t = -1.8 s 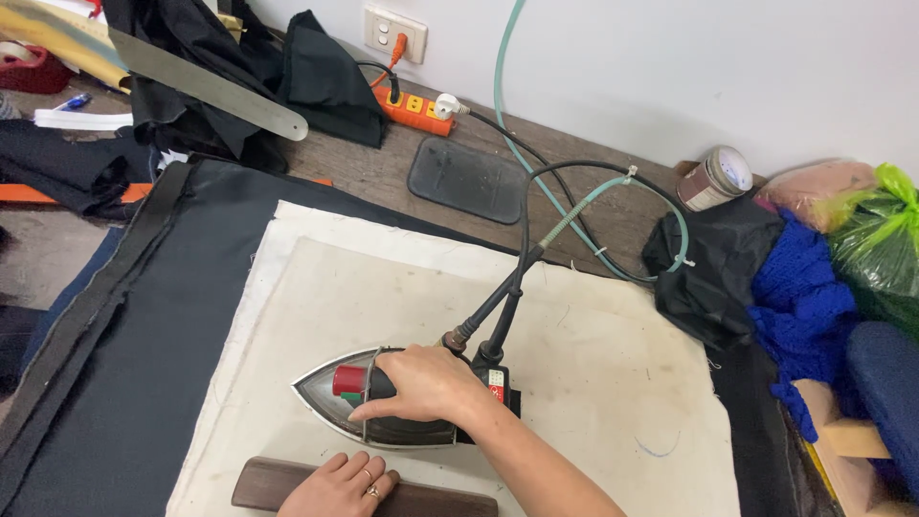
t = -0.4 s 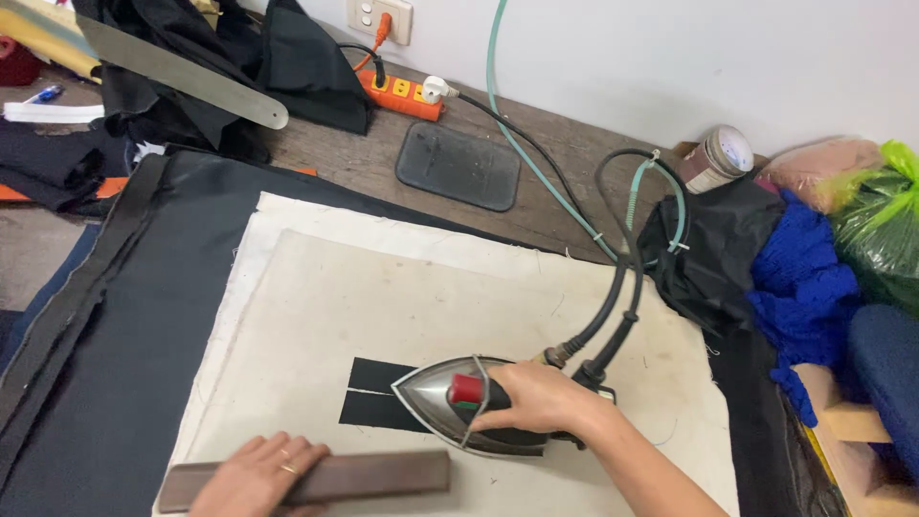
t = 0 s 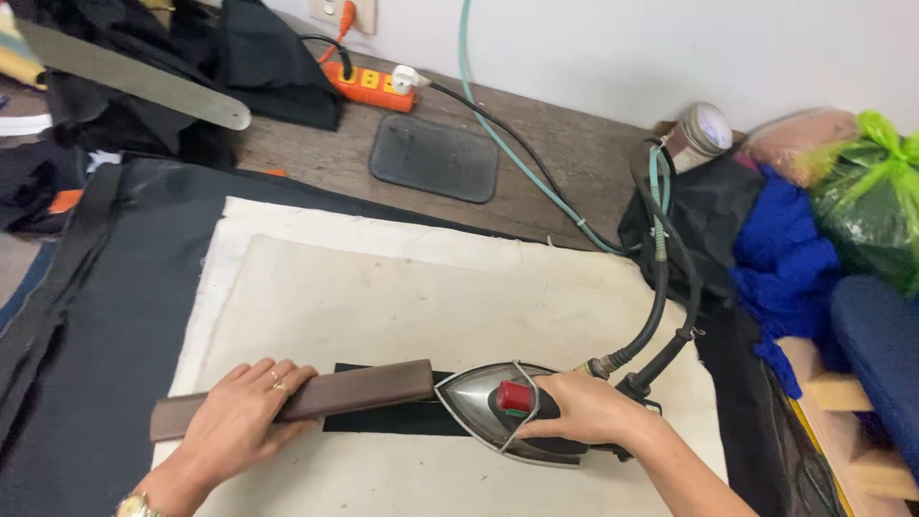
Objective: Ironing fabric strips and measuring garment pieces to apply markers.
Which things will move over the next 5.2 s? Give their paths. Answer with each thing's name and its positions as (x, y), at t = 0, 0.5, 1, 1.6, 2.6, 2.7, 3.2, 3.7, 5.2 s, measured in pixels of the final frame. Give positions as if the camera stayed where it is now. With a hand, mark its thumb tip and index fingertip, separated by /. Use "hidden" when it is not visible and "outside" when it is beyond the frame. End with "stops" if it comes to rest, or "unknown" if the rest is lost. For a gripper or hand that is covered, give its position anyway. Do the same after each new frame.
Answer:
steam iron: (538, 414) (525, 407) (506, 405) (614, 397) (598, 361) stops
brown wooden pressing block: (293, 399) (275, 381) (246, 377) (419, 376) (421, 387) (426, 395) (418, 423) (432, 423) (413, 455)
left hand: (312, 422)/(314, 378) (292, 414)/(297, 367) (263, 405)/(270, 359) (427, 406)/(426, 361) (435, 411)/(433, 367) (418, 400)/(436, 376) (403, 443)/(436, 396) (425, 437)/(424, 388) (394, 481)/(421, 424)
right hand: (517, 433)/(534, 415) (501, 429)/(513, 404) (480, 426)/(496, 399) (590, 380)/(599, 368) (570, 328)/(584, 338) stops

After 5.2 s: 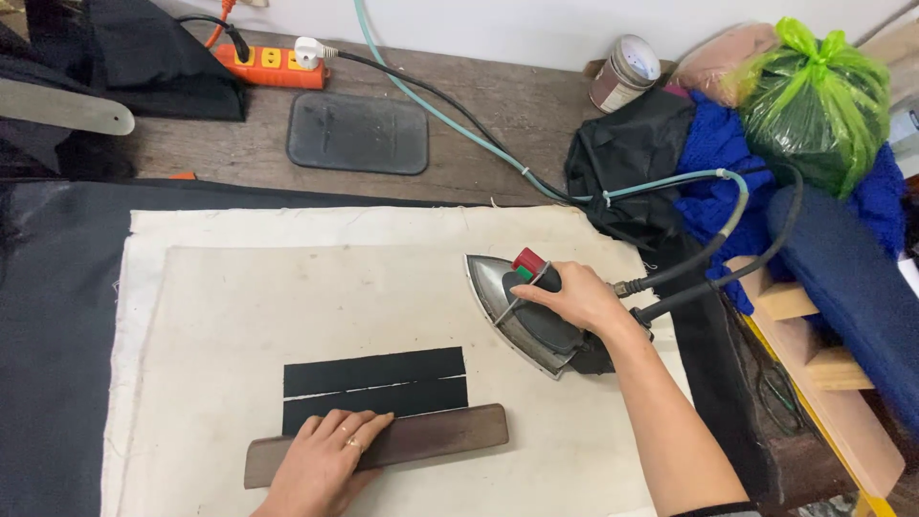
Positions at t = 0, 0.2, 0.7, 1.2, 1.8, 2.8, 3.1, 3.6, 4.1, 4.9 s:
steam iron: (546, 317) (547, 318) (546, 318) (547, 317) (547, 314) (528, 312) stops
brown wooden pressing block: (376, 445) (376, 419) (376, 427) (378, 404) (323, 328) (265, 279) stops
black fabric strips: (375, 386) (375, 386) (375, 386) (375, 386) (375, 386) (319, 383) (297, 392) (304, 402) (337, 392) (360, 386)
left hand: (371, 472)/(388, 411) (374, 446)/(388, 389) (393, 445)/(387, 405) (385, 427)/(394, 377) (325, 355)/(336, 309) (305, 379)/(304, 370) (289, 388)/(296, 370) (295, 400)/(285, 388) (272, 394)/(271, 397) (310, 382)/(293, 364)
right hand: (514, 288)/(534, 294) (514, 288)/(531, 289) (514, 290)/(532, 288) (514, 289)/(532, 291) (517, 282)/(551, 281) (343, 381)/(359, 385) (366, 392)/(394, 404) (384, 405)/(396, 409) (435, 380)/(454, 386) (451, 376)/(462, 361)

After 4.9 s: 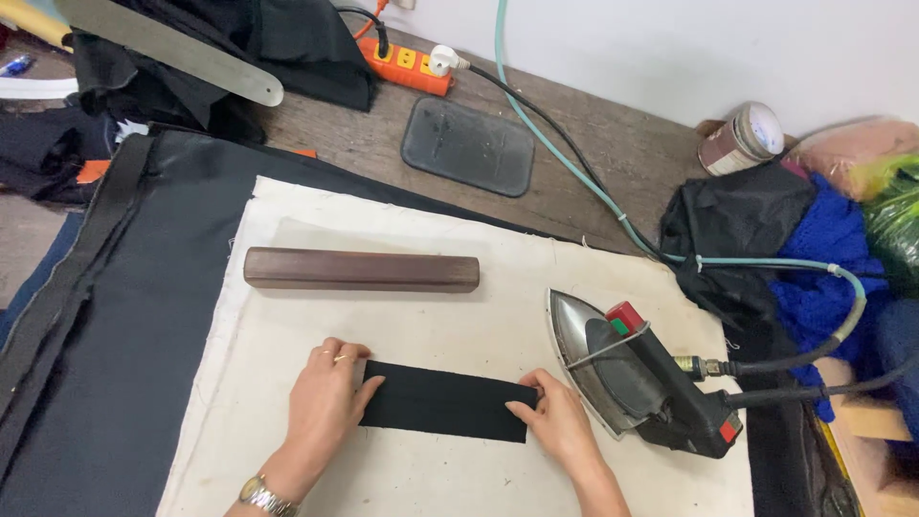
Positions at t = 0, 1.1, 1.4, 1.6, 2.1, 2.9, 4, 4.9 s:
black fabric strips: (445, 402) (443, 419) (353, 414) (228, 388) outside outside outside outside
large navy garment piece: hidden outside outside outside outside outside outside (82, 305)
small navy fabric piece: (46, 155) (46, 155) (46, 155) (46, 155) (46, 155) (62, 151) (67, 115) (67, 115)
left hand: (379, 378)/(366, 356) (373, 417)/(364, 415) (258, 420)/(247, 413) (122, 398)/(101, 400) outside outside outside outside
right hand: (511, 407)/(524, 394) (508, 416)/(520, 411) (452, 390)/(458, 371) (353, 360)/(357, 355) outside (92, 110)/(90, 113) (10, 121)/(31, 101) (290, 202)/(303, 168)

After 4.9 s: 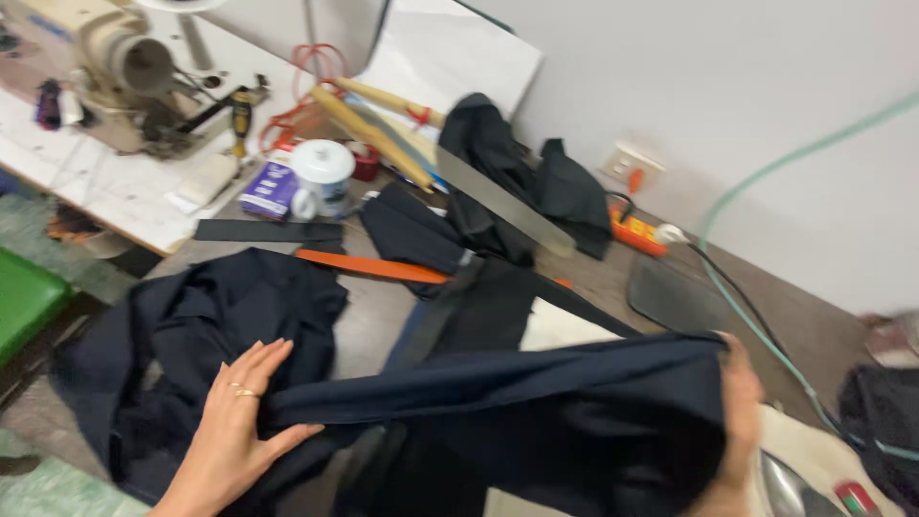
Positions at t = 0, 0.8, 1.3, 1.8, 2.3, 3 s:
brown wooden pressing block: (623, 398) (623, 398) (623, 398) (623, 398) (614, 390) (626, 360)
large navy garment piece: (531, 409) (631, 507) outside (557, 514) (606, 506) outside
left hand: (315, 429)/(289, 346) outside (677, 493)/(700, 474) (460, 463)/(466, 391) (600, 408)/(610, 371) (649, 516)/(638, 490)
right hand: (699, 376)/(688, 347) outside outside outside outside outside

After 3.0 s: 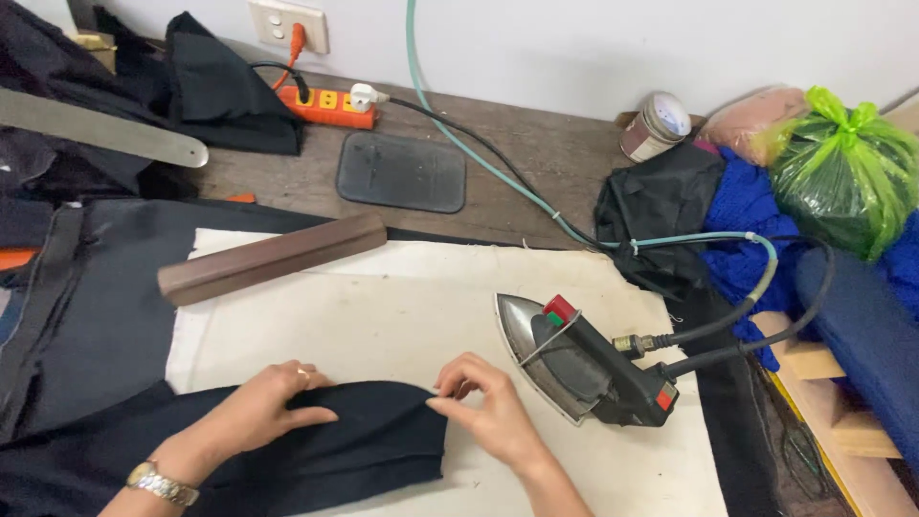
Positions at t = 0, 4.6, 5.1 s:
large navy garment piece: (266, 452) (125, 479) (125, 479)
blue padded sleeve board: (864, 352) hidden (423, 407)

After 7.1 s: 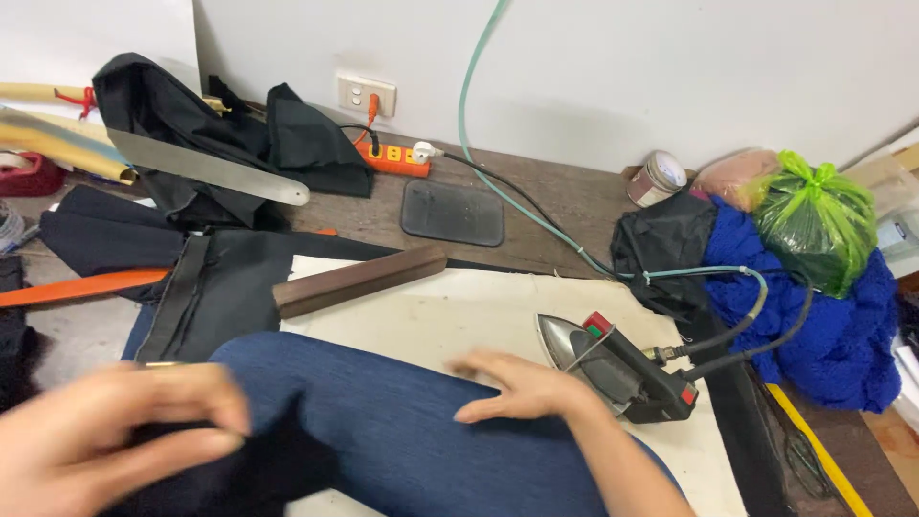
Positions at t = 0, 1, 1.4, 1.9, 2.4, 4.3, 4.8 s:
large navy garment piece: (230, 474) (341, 317) (380, 400) (374, 397) (390, 403) stops
blue padded sleeve board: (431, 431) (605, 482) stops
yellow ruler: (818, 449) (818, 449) (818, 449) (818, 449) (818, 449) (818, 449) (591, 497)
left hand: (227, 443)/(237, 453) (139, 201)/(159, 187) (234, 417)/(243, 398) (224, 408)/(237, 406) (466, 462)/(479, 398) (422, 463)/(420, 414) (452, 489)/(452, 442)
right hand: (463, 418)/(449, 373) (704, 357)/(697, 353) (566, 507)/(562, 503) outside/(564, 516) (479, 456)/(488, 393) (829, 497)/(827, 494) unknown

